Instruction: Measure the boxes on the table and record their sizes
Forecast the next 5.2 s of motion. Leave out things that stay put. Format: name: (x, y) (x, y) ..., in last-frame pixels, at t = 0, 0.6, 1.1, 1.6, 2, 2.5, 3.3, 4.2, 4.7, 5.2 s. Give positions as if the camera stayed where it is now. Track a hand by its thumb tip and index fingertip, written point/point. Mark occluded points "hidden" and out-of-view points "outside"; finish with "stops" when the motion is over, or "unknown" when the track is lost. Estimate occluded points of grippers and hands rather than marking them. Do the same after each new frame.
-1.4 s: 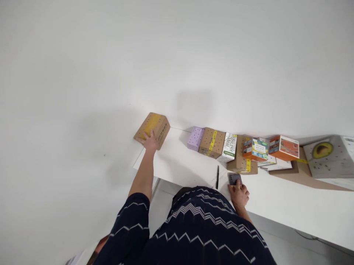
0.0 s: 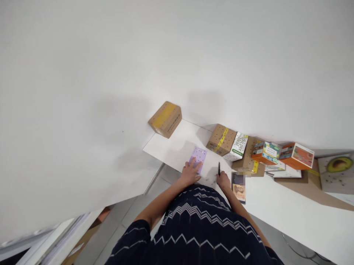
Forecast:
small purple patterned box: (197, 158) (200, 163) (205, 164) (211, 166) (209, 164) (209, 164) (205, 161) (205, 165) stops
black pen: (219, 169) (213, 163) (217, 168) (225, 169) (220, 168) (221, 168) (218, 164) (218, 170) (222, 171) (218, 163)
left hand: (200, 177)/(202, 163) (191, 163)/(193, 162) (198, 165)/(195, 163) (204, 171)/(202, 164) (204, 171)/(201, 161) (204, 178)/(198, 157) unknown
right hand: (218, 175)/(220, 174) (211, 167)/(211, 168) (213, 169)/(214, 166) (221, 169)/(218, 174) (216, 168)/(216, 172) (222, 164)/(218, 167) (212, 166)/(214, 162) (214, 173)/(213, 173) (223, 161)/(220, 155) (215, 156)/(209, 157)

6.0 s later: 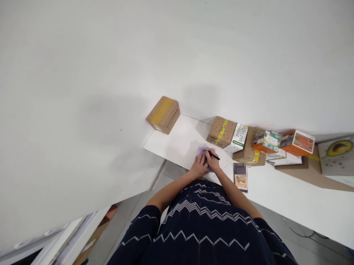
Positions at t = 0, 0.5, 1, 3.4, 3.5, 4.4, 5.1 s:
small purple patterned box: (203, 156) (203, 156) (206, 158) hidden hidden hidden (179, 127)
black pen: (213, 155) (215, 155) (224, 159) stops
smartphone with picture case: (241, 177) (241, 177) (241, 177) (208, 168) (208, 168) (214, 166) (237, 174)
right hand: (207, 151)/(206, 152) (208, 151)/(207, 152) (220, 161)/(220, 163) (213, 161)/(201, 161) (213, 161)/(201, 160) (220, 160)/(208, 159) (235, 178)/(243, 174)

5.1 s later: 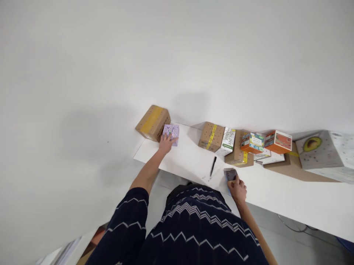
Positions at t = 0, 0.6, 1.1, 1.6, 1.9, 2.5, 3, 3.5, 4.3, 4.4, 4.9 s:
black pen: (213, 166) (213, 166) (213, 166) (213, 166) (212, 166) (211, 174) (211, 162) stops
small dotted cardboard box with yellow tape: (211, 136) (213, 135) (204, 144) (193, 160) (193, 160) (198, 162) (197, 161) (197, 160) (197, 158) stops
left hand: (171, 144)/(177, 138) (218, 145)/(214, 134) (210, 159)/(206, 145) (202, 175)/(196, 160) (204, 176)/(196, 159) (184, 158)/(185, 155) (178, 157)/(185, 158) (187, 163)/(187, 159) (196, 172)/(198, 162) (190, 169)/(190, 157) (187, 162)/(186, 155)
right hand: (230, 181)/(237, 176) (230, 177)/(236, 174) (222, 176)/(223, 172) (213, 171)/(215, 169) (214, 170)/(215, 171) (216, 166)/(212, 161) (210, 164)/(209, 161) (210, 164)/(208, 162) (206, 168)/(204, 165) (206, 171)/(204, 165) (206, 164)/(206, 159)

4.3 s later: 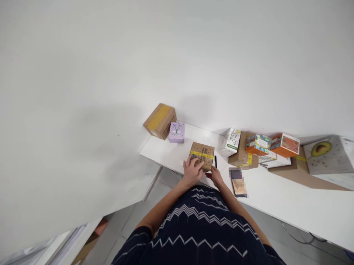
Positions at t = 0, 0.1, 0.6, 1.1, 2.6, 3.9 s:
black pen: (216, 161) (216, 162) (215, 159) (216, 165) (220, 160) (222, 166)
left hand: (199, 170)/(202, 161) (193, 167)/(194, 156) (191, 160)/(190, 153) (193, 160)/(191, 154) (209, 171)/(209, 161) (209, 170)/(209, 162)
right hand: (209, 168)/(207, 165) (209, 171)/(207, 165) (210, 164)/(210, 158) (216, 162)/(214, 163) (211, 154)/(209, 155) (220, 172)/(218, 174)

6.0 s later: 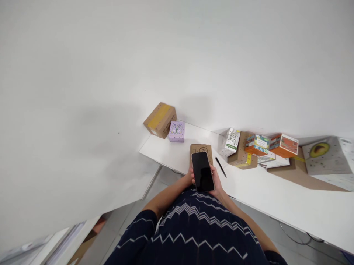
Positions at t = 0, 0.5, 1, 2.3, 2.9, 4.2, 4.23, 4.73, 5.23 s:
smartphone with picture case: (202, 172) (208, 168) (211, 168) (242, 181) (243, 185) stops
small dotted cardboard box with yellow tape: hidden hidden (198, 153) (185, 132) (175, 122) stops
small white Super Meal avocado box: (231, 141) (231, 141) (231, 141) (231, 141) (231, 141) (209, 148) (207, 149) (204, 160) (204, 159)
right hand: (208, 164)/(198, 165) (213, 162)/(201, 162) (217, 163)/(205, 160) (235, 180)/(244, 179) (232, 164)/(235, 160) (219, 152)/(220, 149) (217, 154)/(219, 151) (211, 171)/(211, 169) (208, 171)/(206, 168)

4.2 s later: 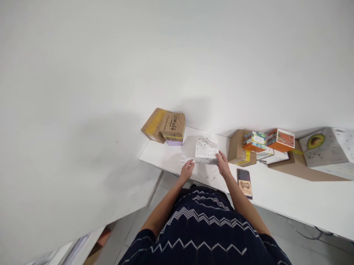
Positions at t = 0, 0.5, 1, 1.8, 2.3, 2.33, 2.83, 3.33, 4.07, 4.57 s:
small white Super Meal avocado box: (206, 150) (204, 161) (204, 160) (204, 163) (203, 170) (203, 170) (202, 165) (205, 163) stops
left hand: (193, 164)/(194, 160) (192, 165)/(194, 166) (196, 166)/(192, 160) (194, 178)/(198, 165) unknown
right hand: (217, 154)/(218, 151) (212, 172)/(212, 169) (209, 172)/(208, 169) (218, 159)/(215, 161) (220, 165)/(215, 169) (219, 165)/(215, 170) (217, 158)/(213, 160) (221, 162)/(217, 163) (224, 163)/(218, 165) (223, 174)/(224, 173)

